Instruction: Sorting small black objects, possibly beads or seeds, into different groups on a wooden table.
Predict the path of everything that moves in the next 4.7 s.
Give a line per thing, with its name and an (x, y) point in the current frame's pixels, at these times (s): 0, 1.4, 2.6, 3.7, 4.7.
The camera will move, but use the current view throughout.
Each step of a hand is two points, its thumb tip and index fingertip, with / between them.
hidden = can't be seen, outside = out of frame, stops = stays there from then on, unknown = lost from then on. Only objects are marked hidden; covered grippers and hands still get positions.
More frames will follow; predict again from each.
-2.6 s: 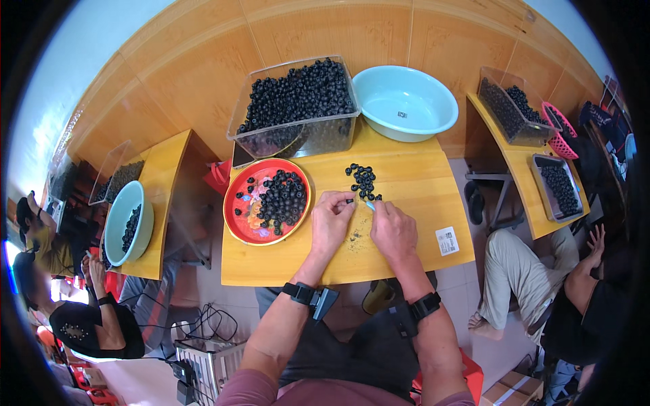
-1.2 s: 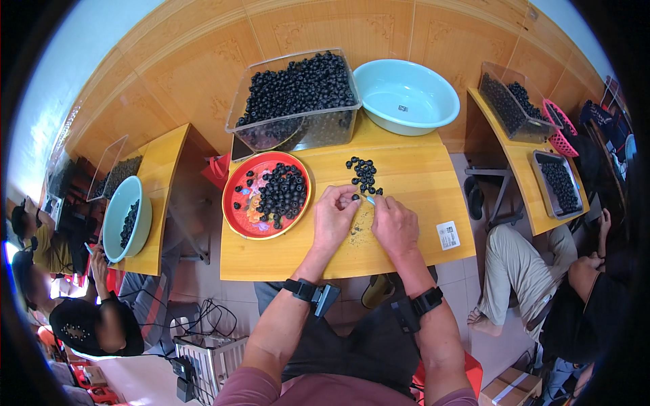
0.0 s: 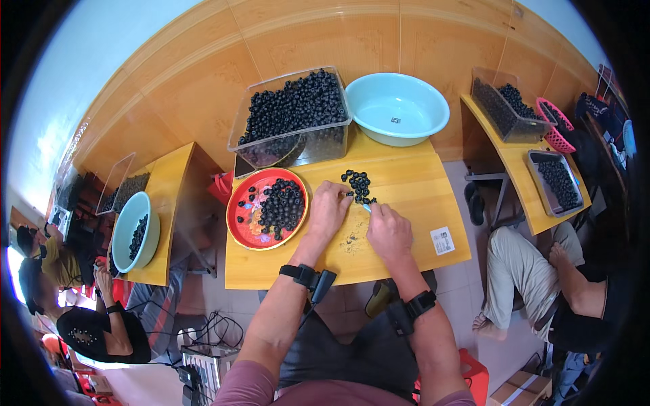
small blue-handled pick tool: (367, 207) (364, 213) (380, 201) (377, 203) (364, 212)
black seed: (349, 194) (356, 209) hidden hidden hidden
left hand: (350, 198)/(344, 190) (357, 214)/(353, 199) (289, 204)/(286, 196) (356, 207)/(356, 199) (355, 213)/(352, 202)

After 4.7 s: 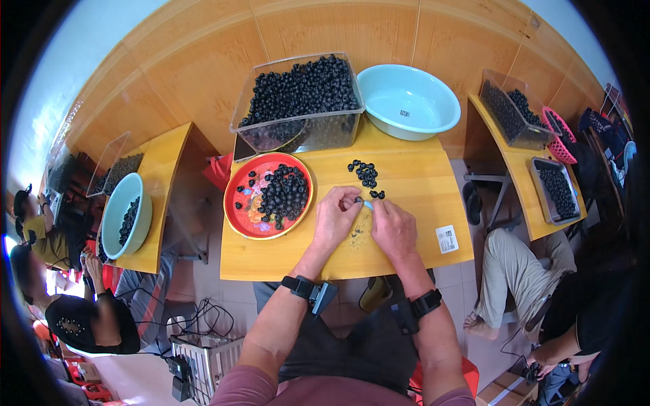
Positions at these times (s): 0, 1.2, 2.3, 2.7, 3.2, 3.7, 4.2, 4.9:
small blue-handled pick tool: (369, 204) (372, 201) (376, 201) (367, 205) (368, 204) (372, 200) (391, 193) (391, 194)
left hand: (359, 204)/(356, 193) (356, 200)/(352, 189) (358, 202)/(353, 195) (358, 204)/(356, 193) (360, 205)/(355, 196) (356, 201)/(353, 190) (298, 189)/(299, 179) (361, 201)/(363, 189)
right hand: (378, 211)/(377, 207) (382, 210)/(382, 208) (385, 209)/(384, 207) (378, 212)/(377, 207) (378, 211)/(377, 207) (381, 208)/(381, 207) (394, 198)/(394, 196) (393, 198)/(394, 194)

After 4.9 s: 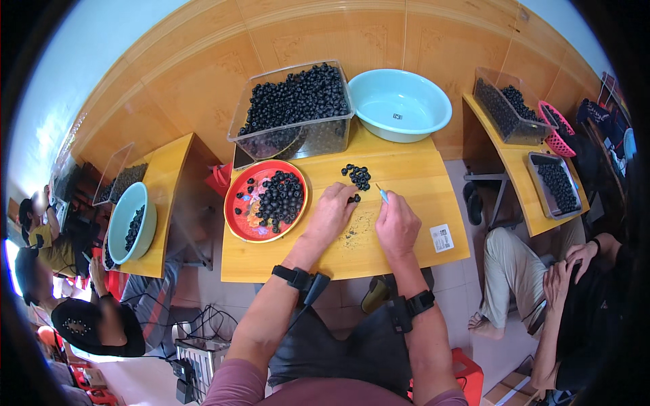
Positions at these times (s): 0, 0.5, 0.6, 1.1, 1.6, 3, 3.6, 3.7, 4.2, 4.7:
small blue-handled pick tool: (384, 196) (377, 197) (376, 198) (375, 199) (364, 207) (368, 204) (376, 199) (376, 198) (375, 198) (372, 202)
black seed: hidden (361, 201) (361, 201) (361, 201) (361, 201) (361, 201) (361, 201) (361, 201) (357, 201) (347, 202)
left hand: (355, 203)/(356, 192) (350, 205)/(352, 198) (349, 204)/(351, 198) (351, 206)/(350, 201) (354, 210)/(350, 194) (348, 206)/(347, 197) (294, 192)/(292, 182) (306, 193)/(306, 182) (358, 207)/(362, 197) (351, 205)/(349, 199)
right hand: (385, 199)/(387, 195) (380, 202)/(382, 202) (379, 203)/(382, 204) (380, 205)/(382, 208) (373, 212)/(373, 210) (375, 211)/(376, 209) (382, 206)/(382, 204) (383, 205)/(383, 204) (380, 203)/(381, 204) (377, 207)/(379, 209)

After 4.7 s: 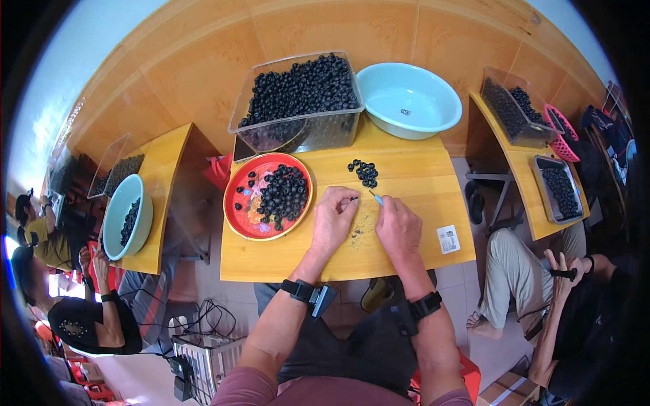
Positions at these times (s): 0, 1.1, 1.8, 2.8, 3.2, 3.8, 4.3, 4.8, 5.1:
small blue-handled pick tool: (379, 200) (369, 206) (377, 200) (392, 193) (391, 194) (390, 194) (380, 199) (365, 210) (365, 210)
small pile of black seeds: (365, 173) (365, 173) (365, 173) (361, 173) (358, 191) stops
left hand: (358, 202)/(355, 196) (359, 206)/(354, 193) (359, 204)/(359, 196) (377, 184)/(375, 164) (365, 200)/(364, 178) (351, 211)/(346, 201) (357, 211)/(353, 200) stops
right hand: (384, 205)/(386, 207) (378, 213)/(378, 209) (384, 208)/(384, 205) (394, 199)/(395, 193) (392, 200)/(394, 193) (392, 200)/(394, 196) (385, 203)/(387, 203) (374, 214)/(374, 211) (373, 214)/(374, 211)

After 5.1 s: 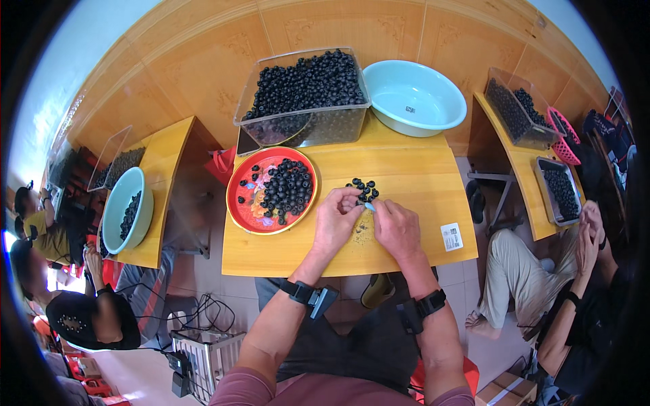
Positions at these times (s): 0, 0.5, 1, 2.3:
small blue-handled pick tool: (369, 206) (376, 201) stops
left hand: (362, 208)/(358, 193) (359, 206)/(355, 192) (318, 196)/(317, 189) (351, 197)/(350, 192)

